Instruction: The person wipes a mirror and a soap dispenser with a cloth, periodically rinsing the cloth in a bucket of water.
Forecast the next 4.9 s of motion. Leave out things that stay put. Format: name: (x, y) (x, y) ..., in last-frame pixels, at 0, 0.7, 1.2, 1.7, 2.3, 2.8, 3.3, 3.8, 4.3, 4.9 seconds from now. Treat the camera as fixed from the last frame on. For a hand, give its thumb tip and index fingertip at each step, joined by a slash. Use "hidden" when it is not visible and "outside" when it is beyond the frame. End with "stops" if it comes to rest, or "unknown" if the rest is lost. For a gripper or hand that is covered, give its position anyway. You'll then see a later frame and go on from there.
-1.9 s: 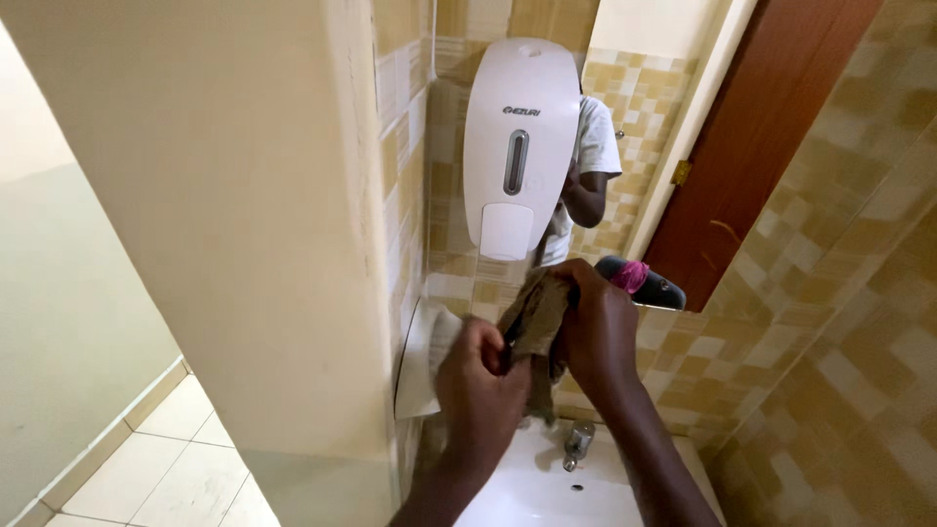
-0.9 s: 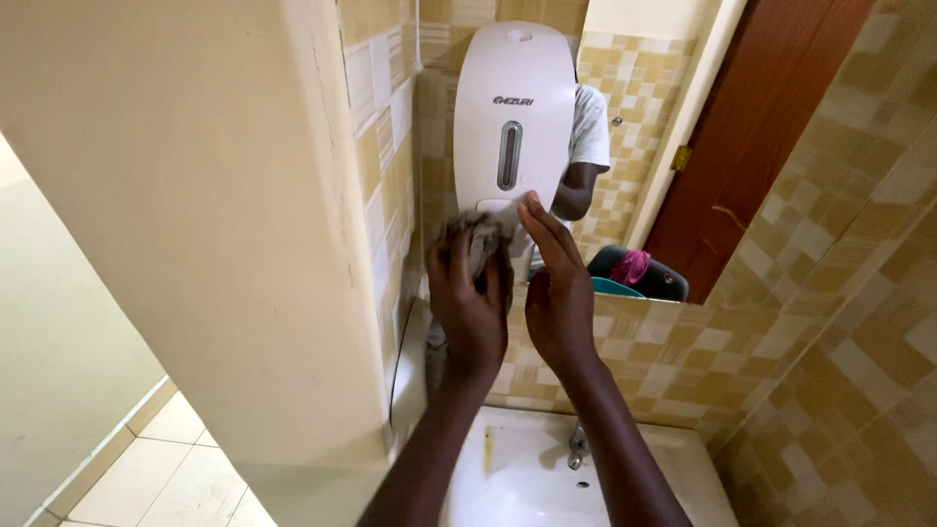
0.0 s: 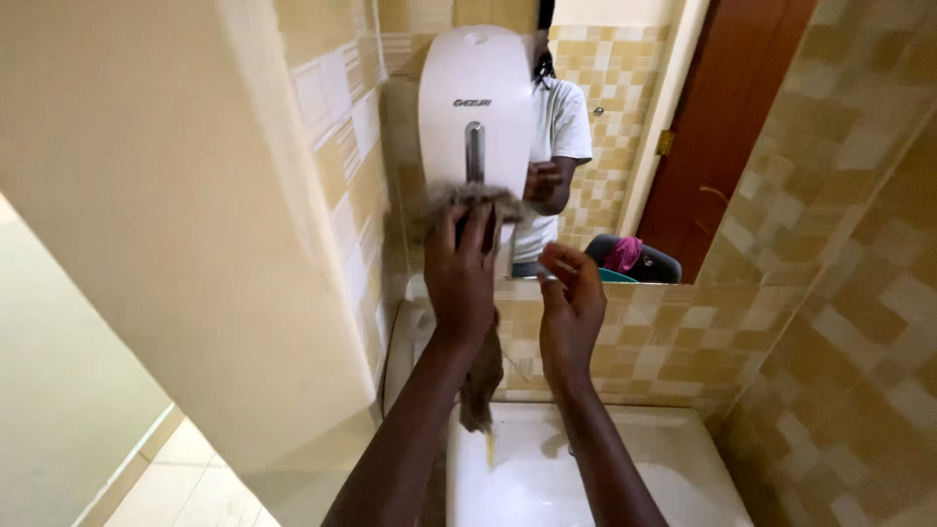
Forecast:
grey-brown cleaning cloth: (474, 212) (531, 331) (491, 227) (470, 263) (472, 255) (486, 204) (476, 247) (475, 221) (471, 265) (456, 232)
left hand: (490, 248)/(482, 209) (516, 316)/(489, 311) (471, 239)/(449, 224) (441, 250)/(415, 243) (470, 266)/(446, 233) (463, 227)/(431, 208) (470, 258)/(454, 237) (457, 231)/(448, 201) (455, 259)/(440, 242) (434, 240)/(430, 221)
right hand: (547, 281)/(549, 249) (565, 344)/(562, 332) (539, 206)/(550, 182) (518, 238)/(517, 223) (512, 241)/(491, 236) (502, 205)/(518, 191) (494, 253)/(506, 231) (499, 221)/(513, 200) (494, 255)/(510, 242) (448, 255)/(440, 231)

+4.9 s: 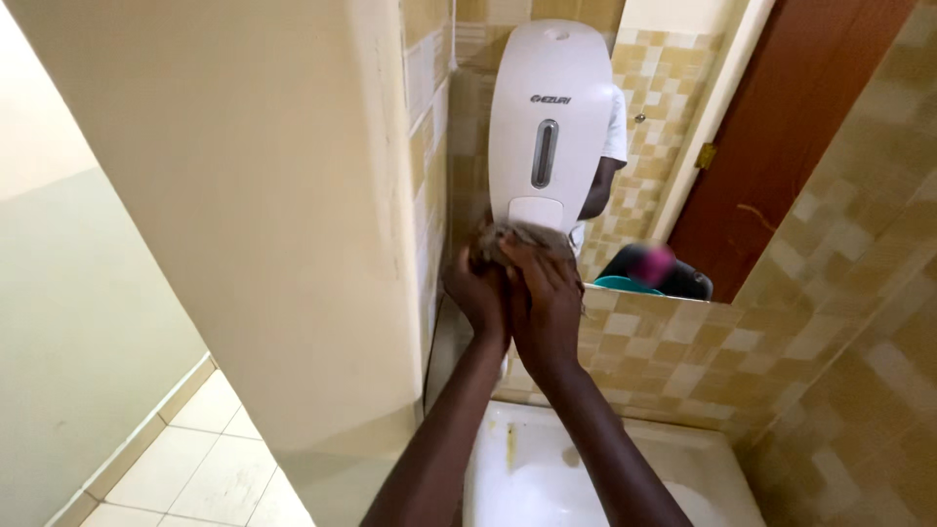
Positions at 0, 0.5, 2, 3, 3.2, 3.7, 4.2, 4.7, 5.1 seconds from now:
grey-brown cleaning cloth: (515, 242) (516, 246) outside outside outside outside outside outside outside
left hand: (488, 247)/(485, 228) (462, 269)/(498, 253) (721, 505)/(743, 519) outside outside outside outside outside outside
right hand: (510, 266)/(505, 240) (478, 282)/(476, 239) outside outside outside outside outside outside outside

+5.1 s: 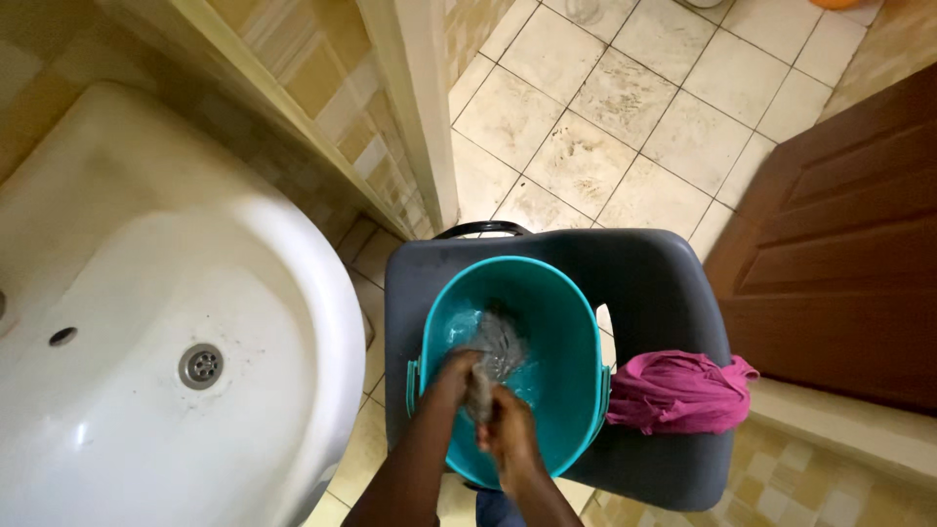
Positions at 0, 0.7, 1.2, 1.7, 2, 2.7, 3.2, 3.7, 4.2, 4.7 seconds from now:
grey-brown cleaning cloth: (492, 354) (533, 366) (496, 349) (510, 399) (530, 421) (534, 421) (545, 422) (532, 433) (518, 444) (565, 516)
left hand: (484, 342)/(486, 350) (536, 346)/(530, 359) (490, 384)/(487, 361) (511, 416)/(514, 406) (517, 484)/(548, 467) (492, 341)/(560, 336) (578, 366)/(594, 366) (537, 349)/(537, 347) (497, 347)/(514, 359) (565, 446)/(618, 430)
right hand: (499, 386)/(480, 396) (526, 347)/(506, 343) (548, 367)/(543, 357) (530, 374)/(505, 401) (508, 350)/(487, 365) (562, 399)/(529, 378) (529, 403)/(514, 407) (495, 395)/(491, 393) (518, 435)/(495, 453) outside/(546, 519)

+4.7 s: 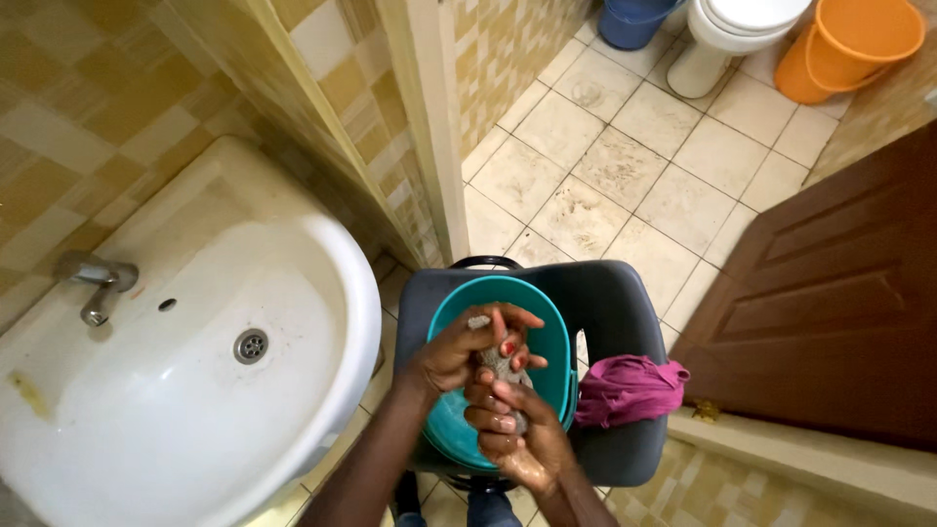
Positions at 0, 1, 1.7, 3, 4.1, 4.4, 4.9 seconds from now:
grey-brown cleaning cloth: (502, 373) hidden (511, 364) outside outside outside outside
left hand: (502, 323)/(538, 324) (511, 359)/(508, 363) (528, 390)/(490, 362) outside outside outside outside
right hand: (508, 384)/(492, 380) (503, 380)/(491, 365) (492, 395)/(502, 371) outside outside outside outside

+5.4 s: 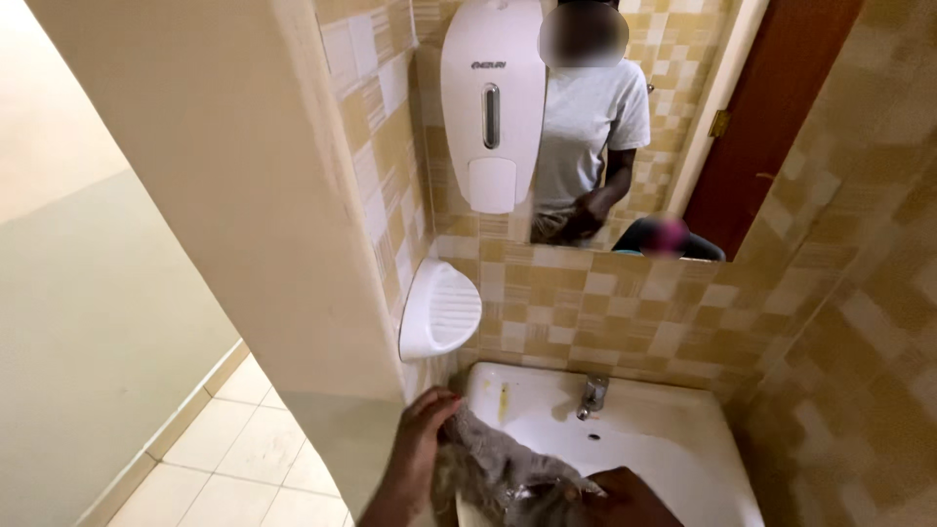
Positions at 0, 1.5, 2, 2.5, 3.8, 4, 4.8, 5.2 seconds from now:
grey-brown cleaning cloth: (505, 471) (505, 137) (486, 136) (490, 86) (468, 96) (473, 88) (499, 78) (548, 159)
left hand: (451, 401)/(455, 404) (458, 171)/(452, 153) (460, 168)/(447, 154) (459, 173)/(445, 138) (472, 164)/(442, 143) (465, 168)/(441, 142) (453, 169)/(447, 155) (464, 172)/(444, 141)
right hand: (584, 479)/(575, 470) (493, 172)/(491, 132) (462, 183)/(464, 128) (460, 36)/(467, 1) (433, 34)/(430, 12) (446, 9)/outside (515, 16)/(556, 3) (552, 146)/(561, 142)

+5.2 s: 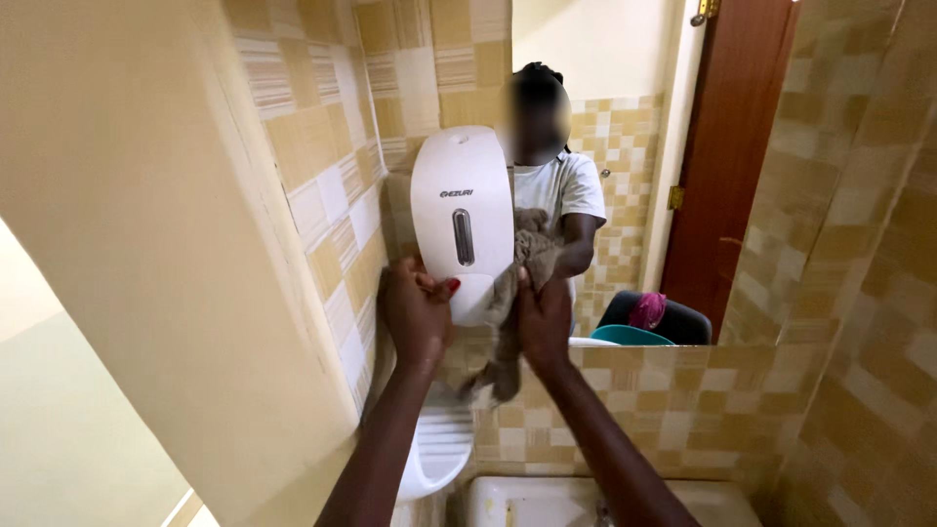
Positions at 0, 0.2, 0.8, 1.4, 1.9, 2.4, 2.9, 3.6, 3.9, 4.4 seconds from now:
grey-brown cleaning cloth: (524, 271) (536, 176) (531, 241) (529, 207) (517, 217) (517, 228) (524, 163) (534, 249) (518, 304) (512, 344)
left hand: (443, 288)/(422, 262) (453, 248)/(443, 222) (468, 229)/(462, 207) (472, 230)/(459, 209) (471, 227)/(460, 206) (466, 228)/(457, 208) (467, 227)/(457, 205) (469, 232)/(455, 210) (465, 235)/(454, 213) (479, 332)/(472, 322)
right hand: (526, 260)/(534, 254) (526, 191)/(527, 172) (529, 245)/(516, 238) (522, 227)/(516, 214) (503, 249)/(511, 211) (509, 259)/(517, 224) (521, 177)/(507, 180) (528, 269)/(509, 255) (519, 314)/(504, 322) (536, 322)/(528, 345)

